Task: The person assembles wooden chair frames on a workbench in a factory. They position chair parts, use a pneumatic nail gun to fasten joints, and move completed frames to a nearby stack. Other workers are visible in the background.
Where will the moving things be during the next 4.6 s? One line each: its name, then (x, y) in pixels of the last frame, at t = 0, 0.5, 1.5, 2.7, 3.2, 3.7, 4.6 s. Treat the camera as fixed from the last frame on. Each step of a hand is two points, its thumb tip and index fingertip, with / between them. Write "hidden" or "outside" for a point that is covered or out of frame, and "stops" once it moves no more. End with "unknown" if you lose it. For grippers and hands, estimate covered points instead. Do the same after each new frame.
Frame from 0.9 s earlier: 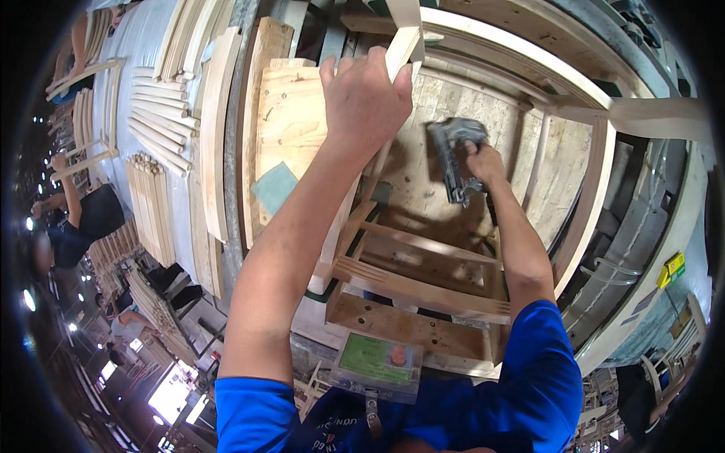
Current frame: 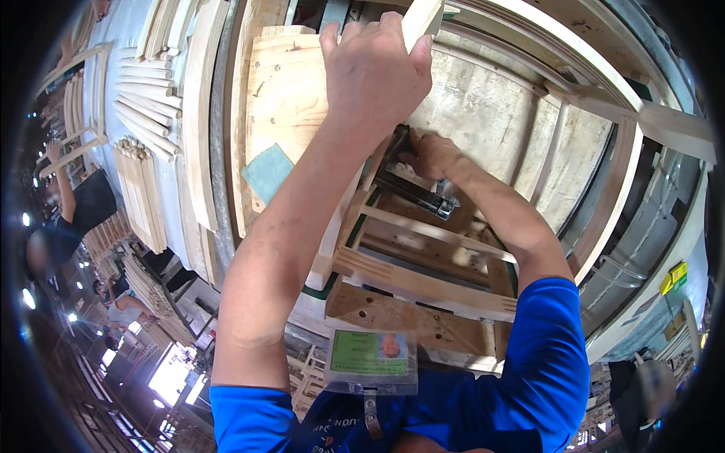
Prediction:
wooden chair frame: (498, 159) (498, 159) (498, 159) (498, 159) (498, 159) (498, 159) (626, 115)
gray pneumatic nail gun: (408, 176) (499, 196) (506, 202) (583, 368) stops
right hand: (408, 155)/(417, 128) (496, 183)/(495, 178) (533, 225)/(530, 173) (572, 368)/(588, 370) (597, 355)/(615, 358) (597, 360)/(610, 360) (610, 266)/(612, 255)

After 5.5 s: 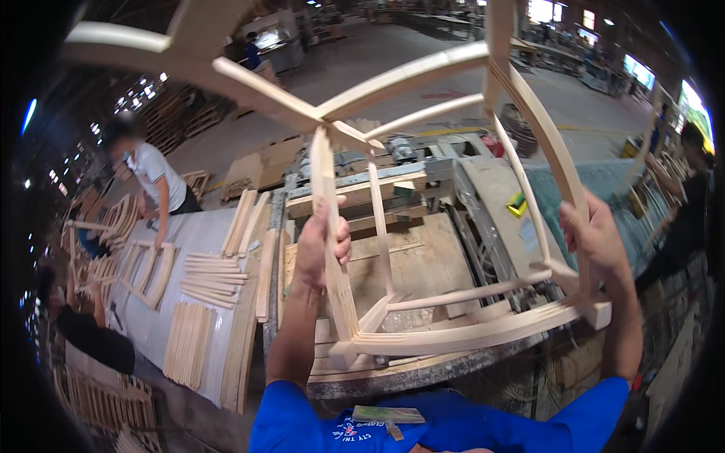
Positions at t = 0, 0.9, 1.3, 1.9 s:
wooden chair frame: (419, 170) (616, 172) (625, 168) (617, 169)
left hand: (327, 207)/(349, 210) (617, 201)/(614, 212) (620, 197)/(617, 202) (594, 219)/(584, 214)
right hand: (563, 206)/(559, 200) (651, 270)/(653, 273) (648, 250)/(650, 251) (642, 201)/(640, 202)

